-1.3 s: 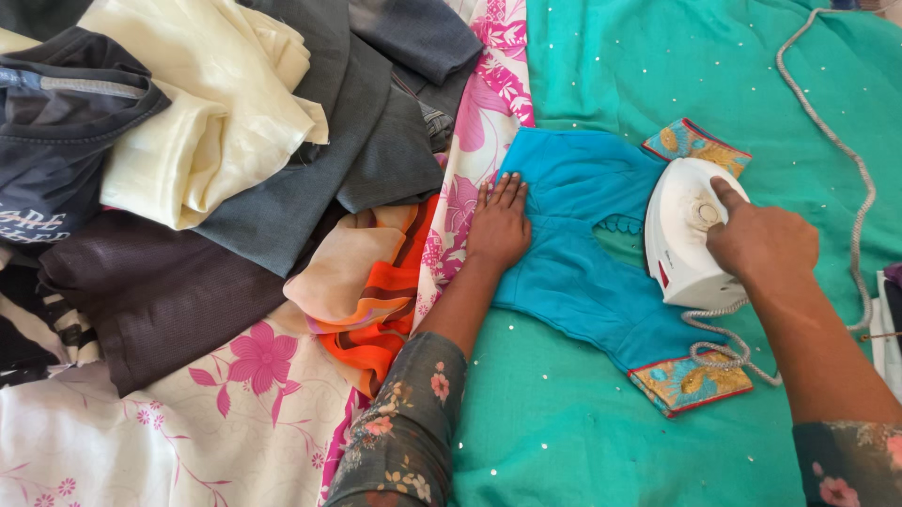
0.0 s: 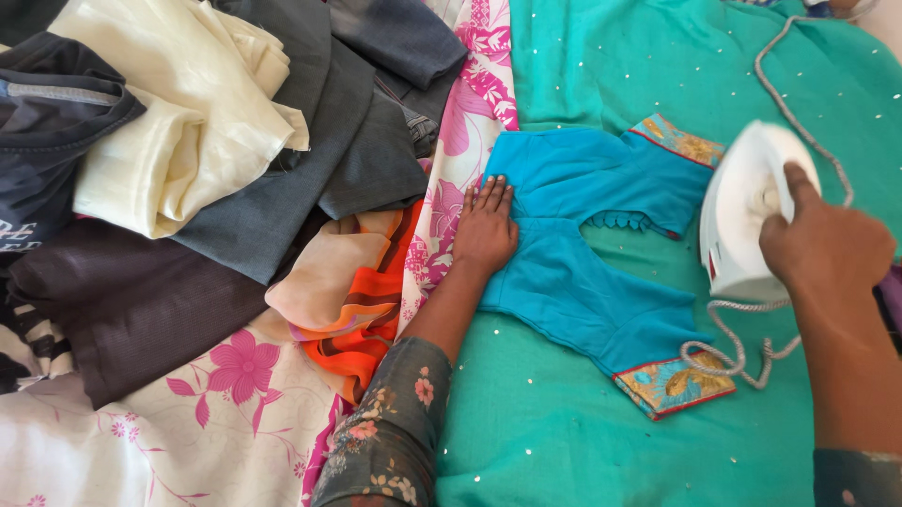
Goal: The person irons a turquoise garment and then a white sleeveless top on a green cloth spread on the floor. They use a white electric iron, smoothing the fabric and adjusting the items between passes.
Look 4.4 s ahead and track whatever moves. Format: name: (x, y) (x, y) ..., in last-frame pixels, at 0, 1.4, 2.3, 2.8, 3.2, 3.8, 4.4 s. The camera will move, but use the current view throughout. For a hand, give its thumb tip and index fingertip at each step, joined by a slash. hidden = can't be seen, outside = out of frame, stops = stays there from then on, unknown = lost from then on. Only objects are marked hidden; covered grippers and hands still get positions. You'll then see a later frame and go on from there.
white electric iron: (757, 211) (687, 206) (704, 194) (668, 180) (606, 186) (627, 189) (602, 183)
right hand: (781, 220)/(797, 166) (715, 226)/(716, 176) (729, 191)/(736, 141) (696, 202)/(691, 151) (633, 160)/(617, 140) (633, 167)/(645, 142) (601, 166)/(616, 134)

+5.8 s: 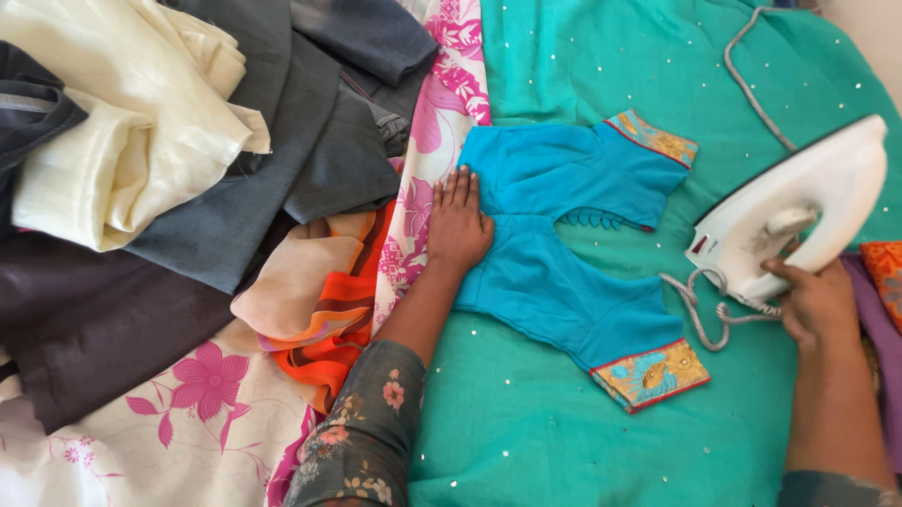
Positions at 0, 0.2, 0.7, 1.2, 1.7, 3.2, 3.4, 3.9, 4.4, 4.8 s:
white electric iron: (789, 214) (808, 219) (789, 185) (796, 194) (793, 188) stops
left hand: (481, 214)/(471, 174) (482, 214)/(472, 174) (483, 214)/(473, 175) (483, 214)/(474, 176) (482, 215)/(474, 176) (482, 213)/(473, 176) (483, 212)/(474, 174) (618, 282)/(624, 245) (601, 276)/(595, 257) (604, 274)/(589, 262)
right hand: (769, 267)/(792, 244) (793, 257)/(825, 250) (726, 227)/(773, 216) (726, 231)/(752, 228) (731, 228)/(777, 218) (650, 264)/(652, 252) (664, 287)/(654, 267) (633, 281)/(631, 271) (601, 299)/(618, 267) (597, 312)/(598, 292)

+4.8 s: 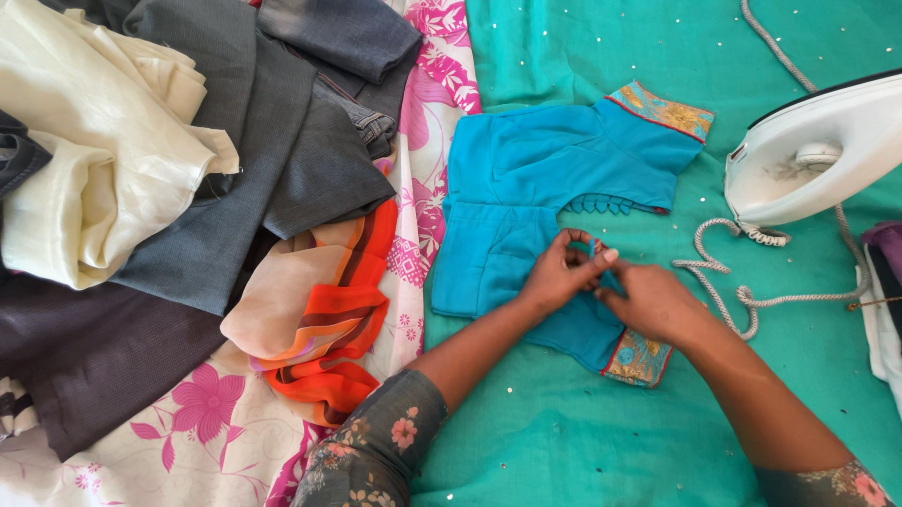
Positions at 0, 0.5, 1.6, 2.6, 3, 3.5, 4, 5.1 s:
turquoise blouse with gold cuffs: (536, 228) (536, 225) (560, 275) (660, 438) (634, 428) (631, 415) (600, 374) (594, 369)
left hand: (608, 257)/(593, 244) (605, 275)/(591, 248) (679, 316)/(619, 231) (774, 474)/(767, 425) outside/(793, 429) (742, 484)/(761, 439) (631, 384)/(608, 332) (598, 386)/(585, 351)
right hand: (602, 298)/(604, 275) (651, 212)/(669, 175) (695, 292)/(705, 273) (741, 505)/(862, 455) (700, 505)/(726, 472) (708, 478)/(740, 453) outside (760, 499)/(794, 487)

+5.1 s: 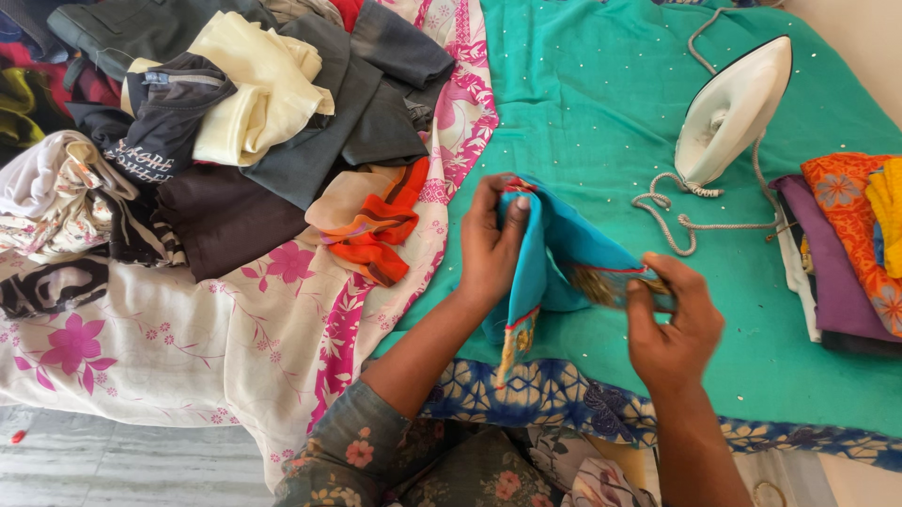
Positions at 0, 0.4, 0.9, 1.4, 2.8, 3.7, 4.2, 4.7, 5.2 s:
white electric iron: (730, 113) (730, 113) (730, 113) (730, 113) (727, 115) (547, 182) (554, 199) (571, 161) (543, 192)
turquoise blouse with gold cuffs: (552, 256) (540, 262) (589, 218) (577, 110) (485, 172) stops
left hand: (525, 197)/(522, 184) (536, 188)/(519, 172) (531, 179)/(516, 151) (567, 34)/(539, 17) (596, 266)/(587, 223) (522, 215)/(502, 179) (517, 226)/(510, 214) (567, 286)/(566, 283) (522, 225)/(520, 231)
right hand: (629, 281)/(641, 261) (492, 364)/(518, 318) (749, 245)/(770, 215) (744, 56)/(777, 16) (685, 166)/(721, 155) (567, 178)/(570, 135) (583, 209)/(586, 164) (598, 166)/(607, 128) (562, 199)/(560, 159)

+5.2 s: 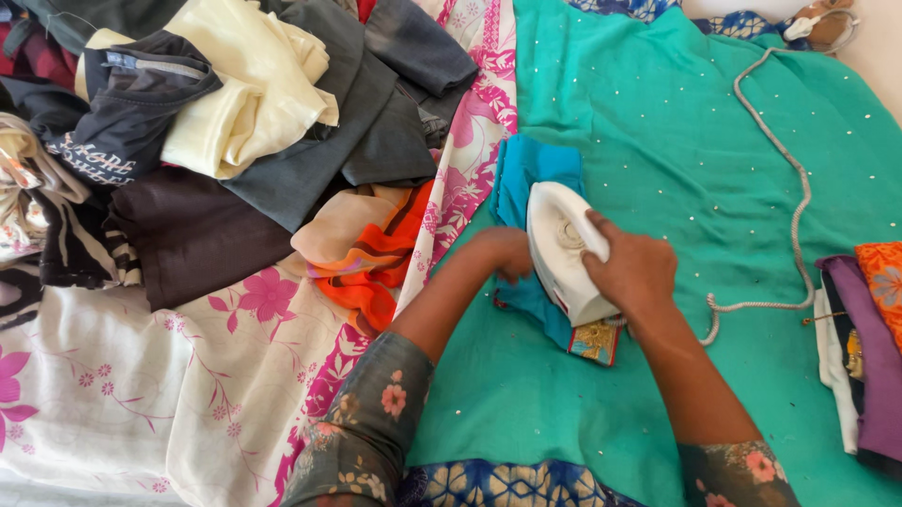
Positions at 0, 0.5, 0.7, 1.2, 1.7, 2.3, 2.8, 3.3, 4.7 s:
white electric iron: (569, 249) (548, 243) (544, 239) (554, 229) (549, 243) (545, 233) (530, 208) (543, 230) (539, 284)
left hand: (532, 268)/(528, 272) (511, 225)/(506, 198) (509, 223)/(502, 193) (508, 226)/(500, 194) (505, 224)/(499, 192) (489, 212)/(487, 185) (483, 216)/(486, 184) (492, 217)/(496, 189) (495, 213)/(502, 186)
right hand: (587, 257)/(590, 211) (566, 244)/(569, 205) (564, 243)/(564, 204) (570, 237)/(576, 200) (569, 249)/(568, 206) (568, 243)/(575, 201) (545, 215)/(552, 177) (564, 242)/(568, 202) (562, 290)/(558, 245)

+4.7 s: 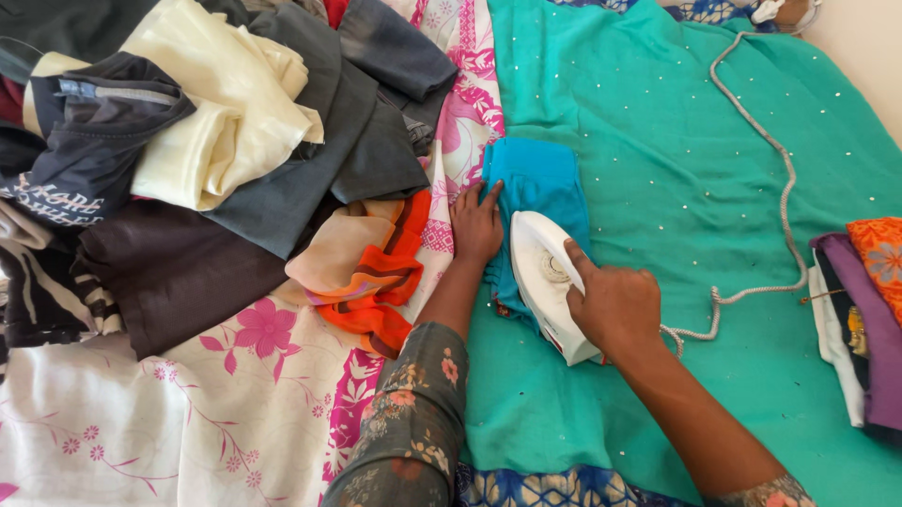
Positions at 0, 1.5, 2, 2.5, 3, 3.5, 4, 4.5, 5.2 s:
white electric iron: (555, 283) (593, 245) (619, 279) (712, 236) (759, 222) (769, 225) (727, 229) (574, 266) (498, 233)
turquoise blouse with gold cuffs: (538, 211) (538, 211) (538, 211) (586, 267) (599, 209) (722, 157) (559, 252) (597, 248) (597, 248)
left hand: (495, 210)/(500, 181) (498, 211)/(504, 184) (498, 209)/(503, 181) (568, 362)/(581, 294) (580, 180)/(563, 198) (593, 65)/(611, 61) (471, 237)/(456, 219) (427, 213)/(444, 207) (448, 217)/(442, 214)
right hand: (577, 286)/(570, 240) (622, 253)/(623, 207) (645, 288)/(650, 240) (736, 267)/(780, 233) (774, 263)/(829, 248) (779, 262)/(838, 251) (748, 273)/(798, 244) (608, 286)/(623, 241) (533, 238)/(520, 198)

